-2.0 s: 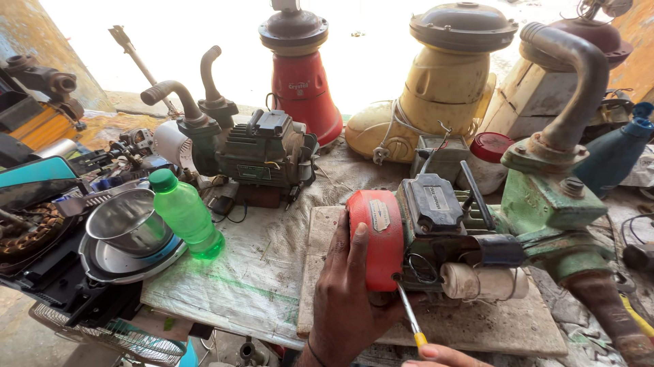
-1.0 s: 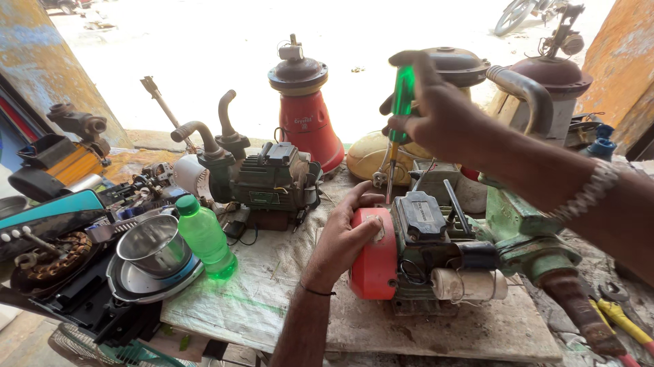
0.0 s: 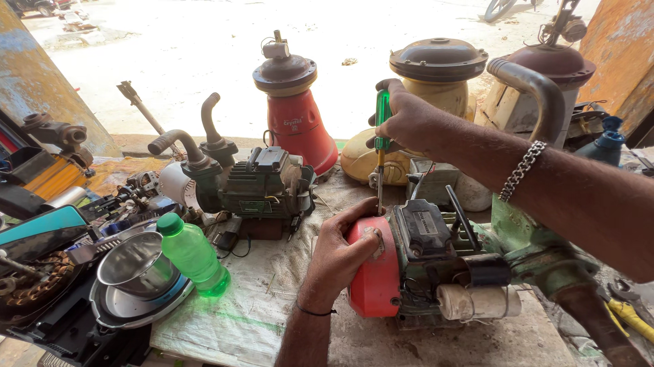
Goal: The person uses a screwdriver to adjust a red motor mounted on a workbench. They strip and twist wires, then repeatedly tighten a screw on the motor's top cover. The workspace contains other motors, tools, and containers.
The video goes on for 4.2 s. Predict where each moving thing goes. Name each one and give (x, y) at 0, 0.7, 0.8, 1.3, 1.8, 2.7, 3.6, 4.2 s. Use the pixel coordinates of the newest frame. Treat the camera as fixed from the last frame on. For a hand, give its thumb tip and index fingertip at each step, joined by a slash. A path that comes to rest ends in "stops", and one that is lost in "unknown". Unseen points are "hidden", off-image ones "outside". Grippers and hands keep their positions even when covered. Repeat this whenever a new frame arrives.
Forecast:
green-handled screwdriver: (381, 148) (380, 153) (379, 152) (379, 153) (380, 155) (372, 156) stops
right hand: (377, 132)/(379, 90) (374, 135)/(375, 101) (372, 134)/(375, 101) (368, 135)/(375, 103) (370, 133)/(374, 104) (362, 134)/(367, 102) (357, 137)/(356, 109) (356, 137)/(352, 107)

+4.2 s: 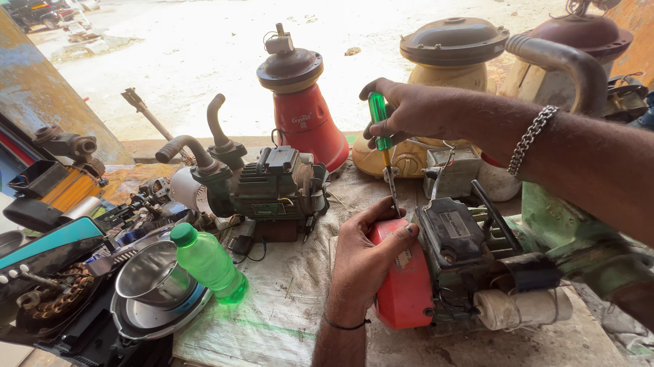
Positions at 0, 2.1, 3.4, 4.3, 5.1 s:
green-handled screwdriver: (385, 152) (622, 284) stops
green pump motor with red fan cover: (482, 259) (474, 257) (454, 263) (440, 261) (456, 260)
left hand: (412, 229)/(400, 201) (384, 236)/(388, 216) (361, 244)/(372, 220) (351, 241)/(363, 221) (348, 247)/(362, 225)
right hand: (368, 131)/(362, 99) (580, 287)/(603, 261) outside outside outside

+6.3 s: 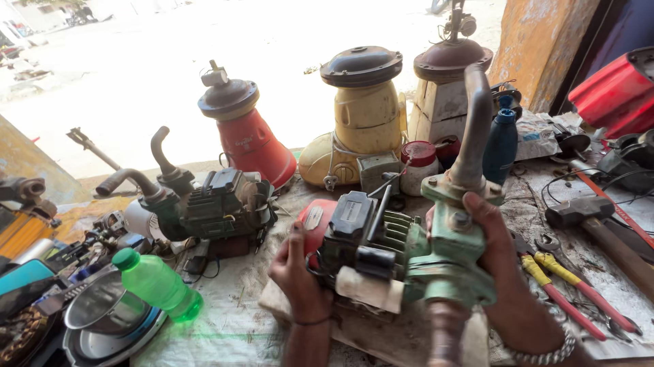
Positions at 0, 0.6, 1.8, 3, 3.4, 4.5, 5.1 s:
green pump motor with red fan cover: (383, 250) (353, 257) (332, 237) (318, 232) (305, 227) (330, 237) (330, 237)
dirty white wooden board: (368, 296) (368, 296) (368, 296) (341, 279) (356, 270) (369, 276) (369, 276)
strip of black insulation tape: hidden hidden hidden hidden hidden (370, 304) (392, 333)
left hand: (293, 225)/(308, 224) (290, 267)/(279, 248) (241, 251)/(267, 240) (233, 260)/(262, 230) (245, 215)/(259, 203) (348, 330)/(331, 295) (371, 316)/(372, 318)
right hand: (471, 194)/(436, 196) (439, 295)/(439, 261) (370, 250)/(346, 227) (380, 206)/(400, 213) (420, 220)/(441, 248) (382, 333)/(378, 313) (399, 339)/(393, 317)

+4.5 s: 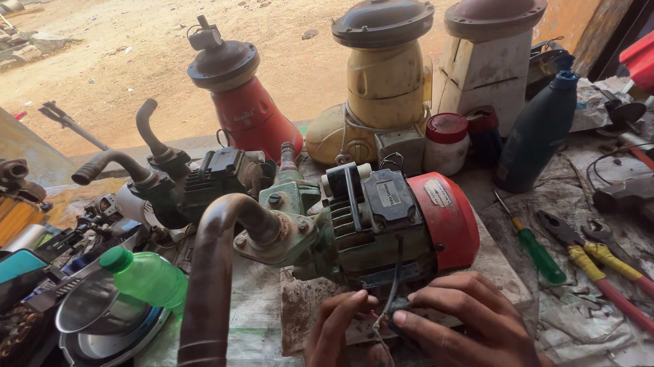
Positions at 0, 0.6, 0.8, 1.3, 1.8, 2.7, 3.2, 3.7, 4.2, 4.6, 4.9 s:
strip of black insulation tape: (400, 306) (419, 332) (408, 337) (430, 356) (530, 324) (479, 268) stops
left hand: (370, 327)/(349, 289) (393, 309)/(393, 310) (388, 297)/(392, 301) (400, 291)/(402, 293) (401, 286)/(401, 280) (416, 309)/(407, 301) (442, 325)/(434, 320) (433, 329)/(432, 312) (429, 301)/(430, 289) (413, 295)/(414, 284) (408, 311)/(411, 283)
right hand: (409, 333)/(407, 314) (424, 335)/(419, 313) (415, 344)/(417, 330) outside (545, 310)/(544, 293) (464, 336)/(456, 315) (466, 314)/(455, 308) (442, 311)/(443, 311) (434, 306)/(437, 290) (427, 274)/(419, 273) (429, 266)/(420, 269)

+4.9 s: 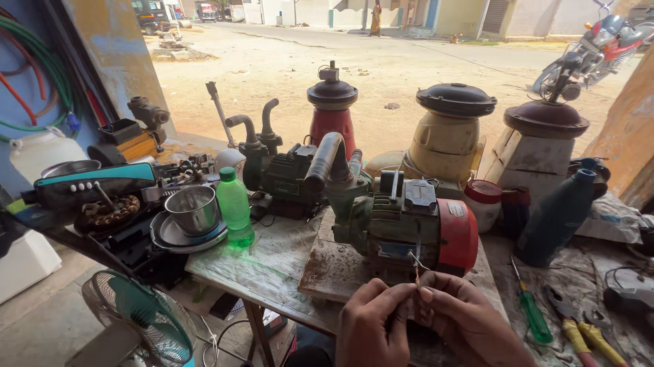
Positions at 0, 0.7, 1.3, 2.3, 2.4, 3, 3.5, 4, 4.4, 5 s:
strip of black insulation tape: (468, 288) (468, 288) (468, 288) (448, 286) (445, 285) (448, 295) (451, 305) hidden hidden hidden
left hand: (398, 311)/(408, 289) (380, 306)/(385, 306) (361, 326)/(365, 318) (440, 286)/(442, 262) (438, 286)/(440, 258) (439, 291)/(445, 278) (451, 317)/(455, 305) (423, 283)/(432, 276) (429, 282)/(429, 277) (429, 285)/(447, 273)
right hand: (428, 292)/(420, 294) (407, 302)/(405, 279) (414, 310)/(419, 290) (458, 303)/(466, 281) (463, 301)/(463, 278) (456, 312)/(460, 289) (461, 318)/(460, 309) (458, 310)/(462, 300) (447, 307)/(443, 292) (446, 306)/(438, 299)

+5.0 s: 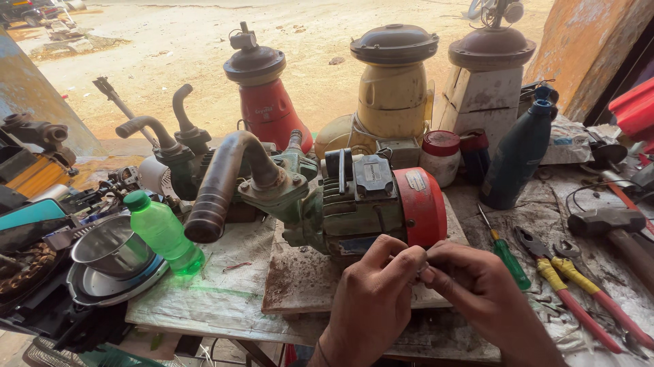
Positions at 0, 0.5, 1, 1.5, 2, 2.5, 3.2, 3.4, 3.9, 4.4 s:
left hand: (407, 266)/(422, 252) (417, 268)/(420, 258) (409, 250)/(410, 246) (406, 262)/(414, 247) (401, 252)/(403, 245) (413, 255)/(411, 247) (402, 242)/(401, 238) (403, 242)/(401, 236) (393, 257)/(395, 252) (374, 245)/(379, 242)
right hand: (428, 275)/(419, 269) (425, 292)/(436, 282) (415, 278)/(413, 262) (419, 282)/(424, 273) (414, 277)/(410, 266) (420, 283)/(424, 266) (406, 270)/(404, 272) (404, 277)/(410, 270) (403, 294)/(398, 278) (398, 281)/(395, 273)

